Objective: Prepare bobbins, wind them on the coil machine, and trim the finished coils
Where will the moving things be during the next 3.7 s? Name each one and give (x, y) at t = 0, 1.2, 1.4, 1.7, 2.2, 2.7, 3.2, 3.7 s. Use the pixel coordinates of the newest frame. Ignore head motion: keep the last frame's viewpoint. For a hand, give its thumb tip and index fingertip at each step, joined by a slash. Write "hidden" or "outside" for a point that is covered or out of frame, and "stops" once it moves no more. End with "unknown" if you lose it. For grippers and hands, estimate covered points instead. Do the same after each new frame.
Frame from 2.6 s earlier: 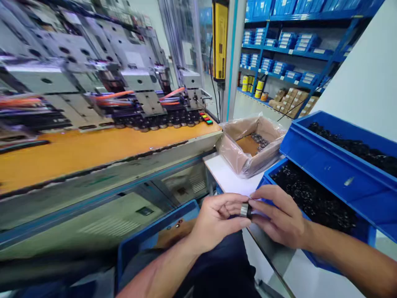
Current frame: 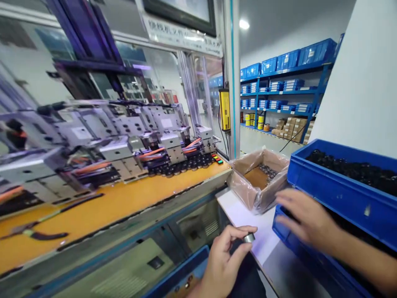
silver metal stator core: (249, 238) (227, 236) (240, 234) (260, 246) (259, 246) (266, 255) stops
left hand: (250, 242)/(250, 240) (235, 246)/(235, 228) (249, 250)/(245, 227) (269, 266)/(264, 237) (270, 264)/(263, 236) (278, 273)/(269, 244) (270, 262)/(266, 243) (263, 256)/(269, 245)

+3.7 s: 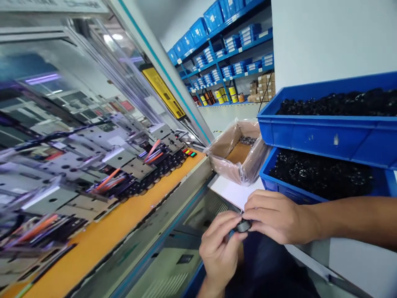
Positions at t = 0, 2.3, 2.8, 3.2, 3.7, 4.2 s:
silver metal stator core: hidden (236, 146) (206, 214) (225, 230) (232, 228) (236, 226)
black plastic bobbin end cap: hidden hidden hidden (228, 235) (234, 227) (242, 227)
left hand: (244, 228)/(243, 219) (240, 150)/(234, 151) (218, 221)/(207, 209) (239, 244)/(227, 220) (245, 242)/(233, 218) (252, 238)/(235, 216)

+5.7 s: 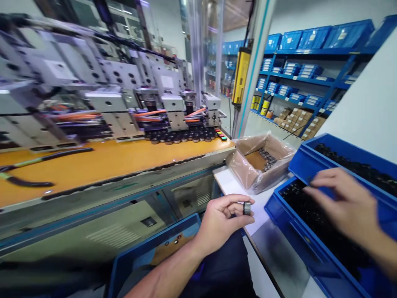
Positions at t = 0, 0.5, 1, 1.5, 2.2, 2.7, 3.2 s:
silver metal stator core: (247, 209) (265, 220) (267, 227) (271, 230) (275, 228) (274, 229) (157, 148)
black plastic bobbin end cap: hidden (272, 220) (273, 229) (274, 227) (275, 223) (274, 225) hidden
left hand: (255, 223)/(251, 202) (272, 235)/(272, 213) (273, 244)/(274, 218) (282, 247)/(272, 223) (270, 228)/(274, 214) (275, 238)/(279, 225) (162, 148)/(160, 146)
right hand: (297, 200)/(299, 199) (278, 227)/(275, 222) (280, 235)/(275, 227) (279, 243)/(276, 232) (281, 235)/(277, 225) (280, 236)/(273, 226) (293, 198)/(289, 190)

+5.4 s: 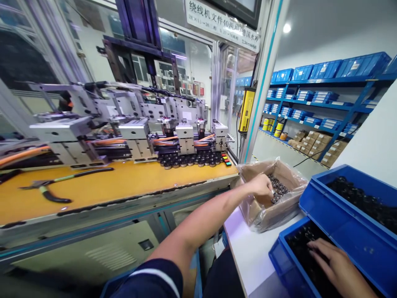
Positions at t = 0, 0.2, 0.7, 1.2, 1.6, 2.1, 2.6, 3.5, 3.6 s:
silver metal stator core: hidden (249, 206) (218, 292) outside outside outside outside outside outside
black plastic bobbin end cap: hidden hidden (255, 297) outside outside outside outside outside outside
right hand: (310, 253)/(305, 246) (312, 248)/(307, 244) outside outside outside outside outside outside outside

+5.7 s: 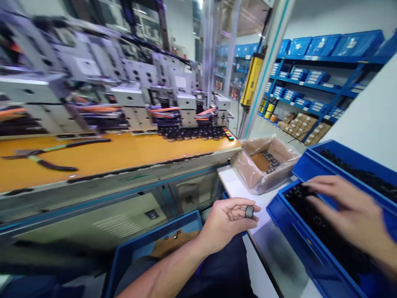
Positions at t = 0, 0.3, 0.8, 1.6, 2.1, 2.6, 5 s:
silver metal stator core: (249, 212) (266, 226) (269, 230) (272, 234) (274, 235) (275, 228) hidden
black plastic bobbin end cap: hidden (276, 226) (277, 231) (277, 236) (274, 231) (276, 223) hidden
left hand: (260, 228)/(256, 206) (277, 247)/(273, 218) (278, 250)/(278, 222) (281, 254)/(276, 226) (275, 244)/(278, 228) (273, 234)/(276, 218) unknown

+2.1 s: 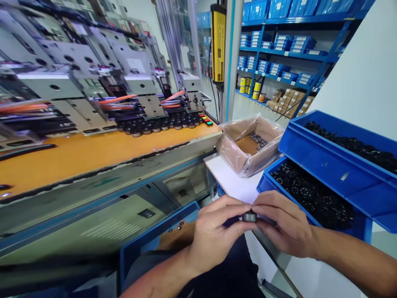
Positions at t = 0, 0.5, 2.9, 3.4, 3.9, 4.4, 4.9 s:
silver metal stator core: (249, 217) (251, 209) hidden hidden hidden hidden hidden
black plastic bobbin end cap: (250, 212) (252, 203) hidden hidden hidden hidden hidden
silver metal stator core: hidden hidden hidden hidden (261, 131) (224, 182) (246, 216)
left hand: (253, 224)/(253, 208) (249, 216)/(253, 199) unknown

